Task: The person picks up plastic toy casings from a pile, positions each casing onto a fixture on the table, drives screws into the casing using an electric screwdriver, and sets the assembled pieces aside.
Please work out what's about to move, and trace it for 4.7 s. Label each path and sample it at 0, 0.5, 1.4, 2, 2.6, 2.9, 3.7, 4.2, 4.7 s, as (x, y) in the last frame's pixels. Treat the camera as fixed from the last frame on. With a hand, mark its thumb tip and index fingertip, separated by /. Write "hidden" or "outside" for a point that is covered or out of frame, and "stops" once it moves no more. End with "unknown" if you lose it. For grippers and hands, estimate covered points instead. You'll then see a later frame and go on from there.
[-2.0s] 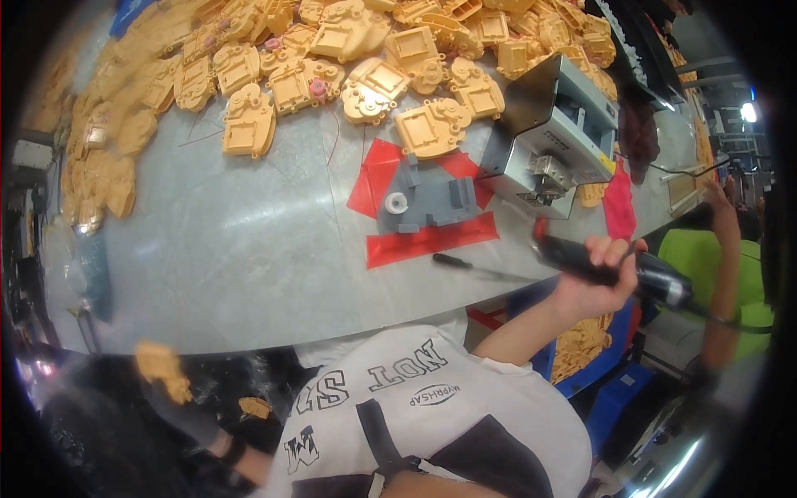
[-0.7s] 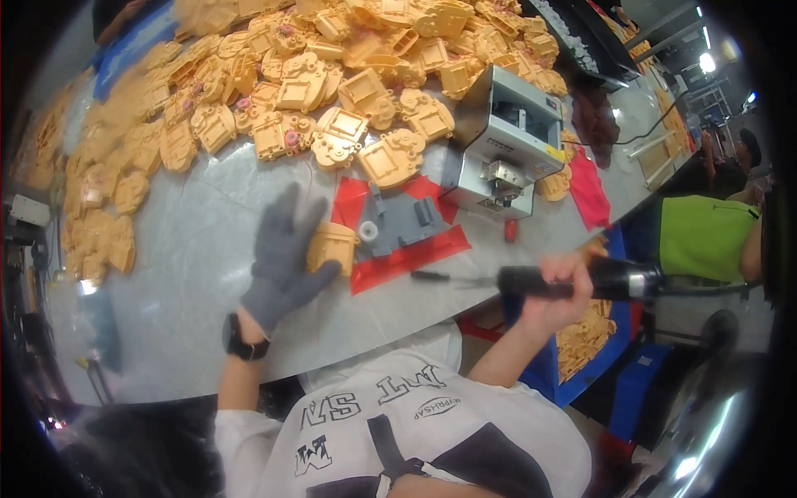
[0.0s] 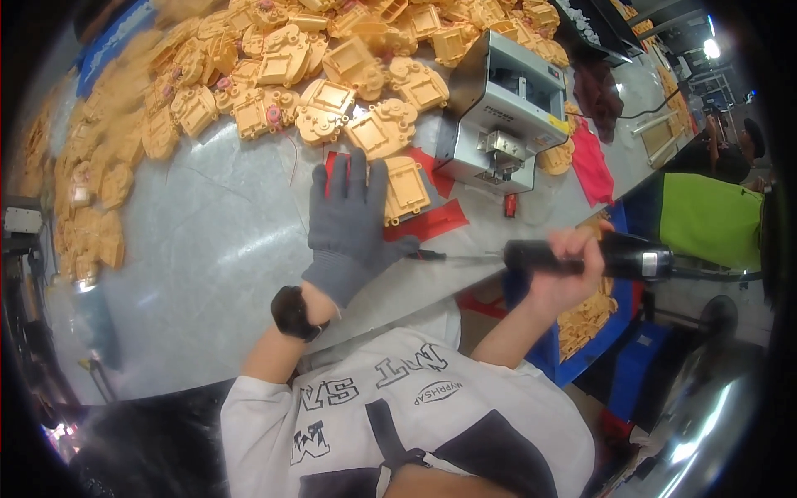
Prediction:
black electric screwdriver: (588, 258) (596, 145) (524, 171) (515, 158) (584, 136) (544, 211) (455, 176) (618, 177) (550, 166)
left hand: (406, 236)/(376, 165) (356, 231)/(342, 193) (378, 239)/(357, 194) (381, 240)/(362, 192) (373, 240)/(351, 195) (378, 245)/(356, 195) (378, 241)/(358, 192) (384, 247)/(366, 200) (377, 248)/(352, 201)
right hand: (594, 250)/(601, 224) (550, 125)/(571, 112) (458, 167)/(482, 120) (448, 161)/(469, 131) (556, 121)/(573, 106) (472, 207)/(502, 118) (379, 204)/(394, 160) (594, 154)/(622, 117) (475, 153)/(509, 100)

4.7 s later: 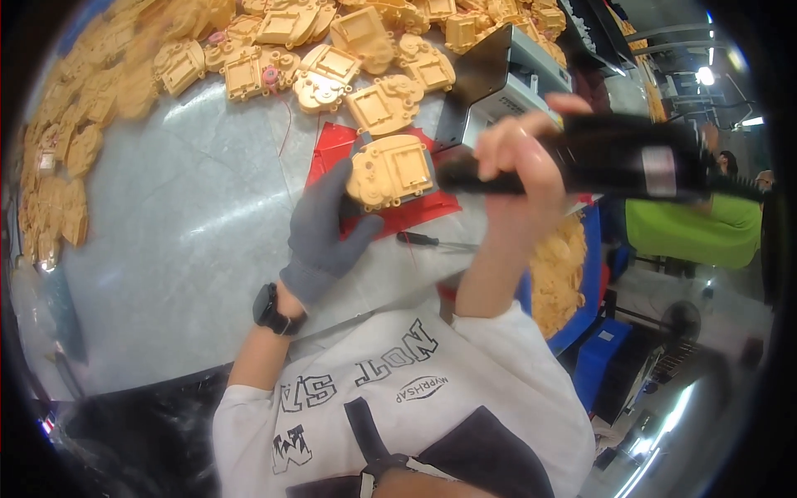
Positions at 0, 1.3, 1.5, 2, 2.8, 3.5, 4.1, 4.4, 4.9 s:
black electric screwdriver: (583, 159) (474, 56) (461, 43) (485, 93) (565, 202) (563, 261) (570, 260) (568, 259) (588, 235)
yellow plastic toy casing: (73, 212) (73, 212) (73, 212) (73, 212) (75, 211) (270, 159) (395, 168) (392, 168) (395, 174)
left hand: (370, 224)/(348, 172) (371, 219)/(354, 164) (374, 219)/(353, 164) (393, 162)/(366, 137) (78, 230)/(64, 215) (248, 193)/(261, 159) (383, 207)/(400, 156) (383, 205)/(397, 154) (386, 214)/(401, 154)
right hand: (517, 135)/(548, 91) (399, 75)/(424, 38) (381, 76)/(404, 40) (503, 78)/(500, 88) (585, 198)/(576, 206) (553, 254)/(563, 226) (557, 252)/(571, 225) (557, 249)/(565, 223) (584, 218)/(595, 192)

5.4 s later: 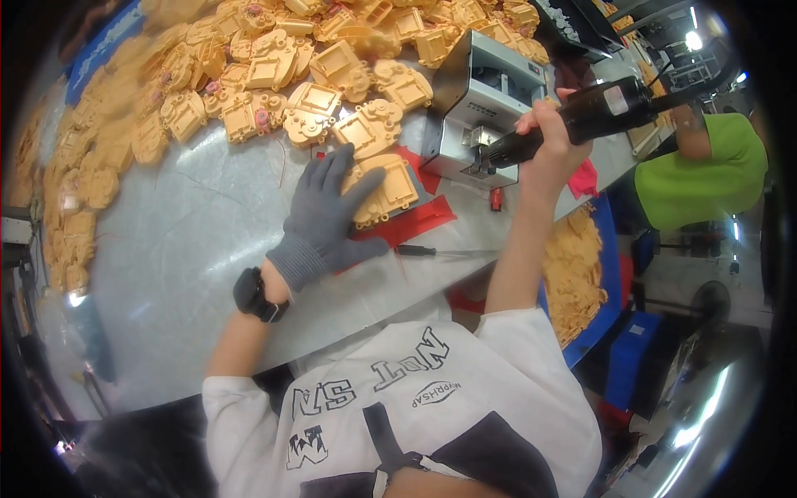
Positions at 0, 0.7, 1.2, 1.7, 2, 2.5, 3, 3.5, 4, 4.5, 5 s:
black electric screwdriver: (575, 122) (561, 116) (526, 157) (493, 134) (496, 137) (531, 97) (506, 106) (520, 108) (570, 135) (572, 153) (621, 153)
left hand: (375, 238)/(377, 174) (366, 238)/(351, 191) (366, 239)/(353, 191) (364, 242)/(351, 193) (364, 237)/(352, 191) (362, 237)/(351, 194) (363, 239)/(350, 192) stops
right hand: (539, 105)/(556, 96) (528, 102)/(545, 88) (464, 154)/(489, 111) (425, 146)/(448, 114) (433, 148)/(455, 112) (515, 85)/(522, 64) (476, 110)/(483, 92) (491, 120)/(497, 91) (546, 116)/(572, 99) (548, 130)/(573, 109) (616, 125)/(634, 98)

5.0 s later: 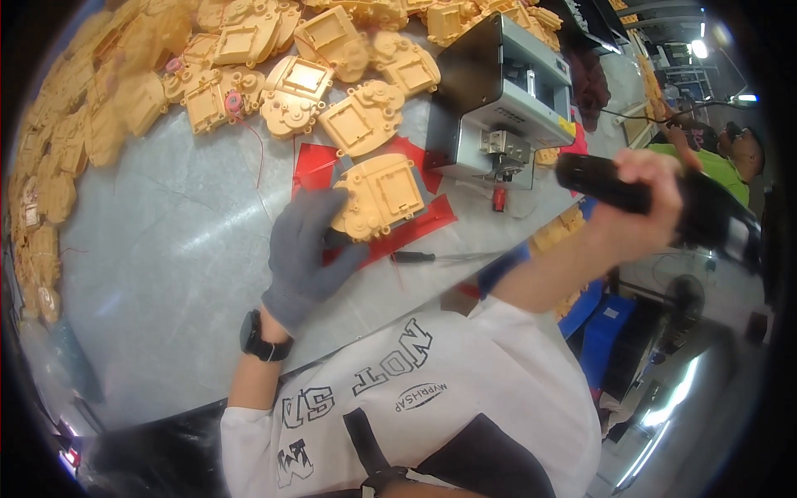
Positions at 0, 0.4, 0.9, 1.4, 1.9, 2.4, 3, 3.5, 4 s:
black electric screwdriver: (660, 202) (607, 200) (531, 256) (491, 230) (501, 231) (602, 168) (670, 210) (615, 247) (512, 103)
left hand: (356, 243)/(345, 193) (356, 243)/(343, 191) (361, 246)/(347, 187) (362, 246)/(348, 188) (378, 229)/(354, 175) (376, 235)/(349, 178) (375, 233)/(348, 179) (376, 232)/(351, 177) (373, 230)/(337, 170)
right hand: (664, 176)/(684, 147) (586, 182)/(606, 139) (425, 240)/(462, 179) (386, 231)/(418, 181) (421, 242)/(464, 188) (569, 148)/(595, 131) (670, 181)/(689, 152) (585, 220)/(618, 163) (401, 113)/(430, 57)

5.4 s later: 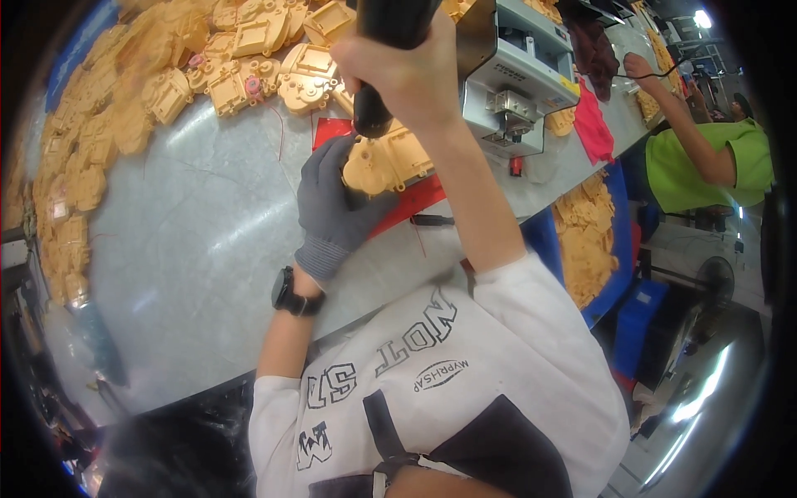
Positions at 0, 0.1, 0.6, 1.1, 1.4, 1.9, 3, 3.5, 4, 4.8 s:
black electric screwdriver: (389, 31) (387, 33) (254, 61) (382, 46) (476, 44) (619, 194) (538, 67) (439, 41) (471, 57) (608, 182)
yellow plastic toy casing: (387, 162) (388, 160) (377, 173) (386, 158) (389, 159) (342, 261) (391, 155) (380, 175) (380, 175) (383, 155)
left hand: (385, 195)/(350, 142) (384, 196)/(349, 141) (389, 193)/(361, 149) (385, 192)/(350, 140) (375, 163)/(345, 130) (313, 260)/(298, 252) (388, 182)/(345, 129) (282, 193)/(221, 161) (371, 79)/outside (386, 165)/(347, 163)
right hand: (337, 43)/(350, 15) (331, 45)/(342, 16) (267, 120)/(258, 50) (327, 55)/(337, 24) (441, 39)/(450, 24) (636, 186)/(641, 145) (464, 52)/(493, 20) (367, 64)/(382, 24) (337, 67)/(350, 44) (620, 172)/(632, 130)

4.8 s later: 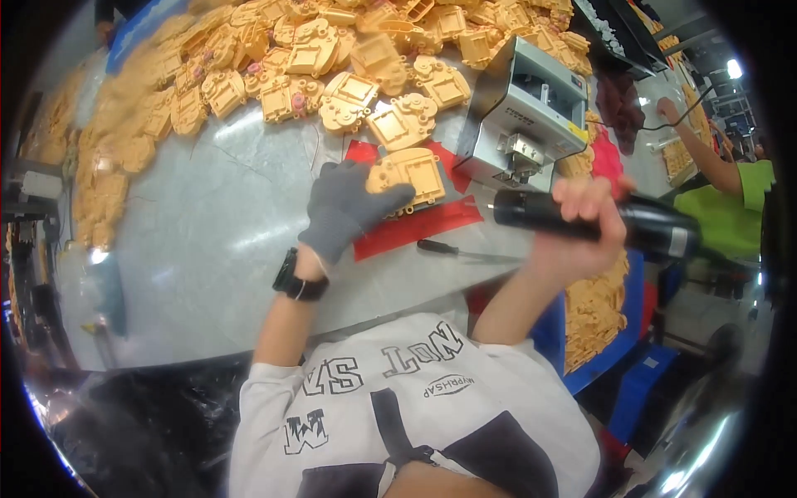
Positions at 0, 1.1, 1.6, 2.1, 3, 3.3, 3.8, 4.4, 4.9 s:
black electric screwdriver: (598, 219) (566, 228) (594, 255) (586, 243) (589, 248) (595, 231) (599, 143) (602, 142) (551, 159)
yellow plastic toy casing: (402, 121) (402, 121) (403, 115) (415, 199) (407, 173) (413, 182) stops
left hand: (404, 188)/(372, 182) (181, 320)/(161, 305) (438, 129)/(417, 95) (415, 175)/(381, 150) (404, 185)/(412, 139) (400, 167)/(407, 132) (376, 210)/(374, 177) (392, 225)/(377, 179) (400, 232)/(378, 178)
right hand: (608, 210)/(626, 171) (563, 221)/(576, 177) (591, 243)/(607, 212) (584, 235)/(598, 205) (586, 234)/(600, 206) (594, 217)/(608, 189) (565, 133)/(582, 111) (576, 124)/(599, 106) (499, 163)/(519, 115)

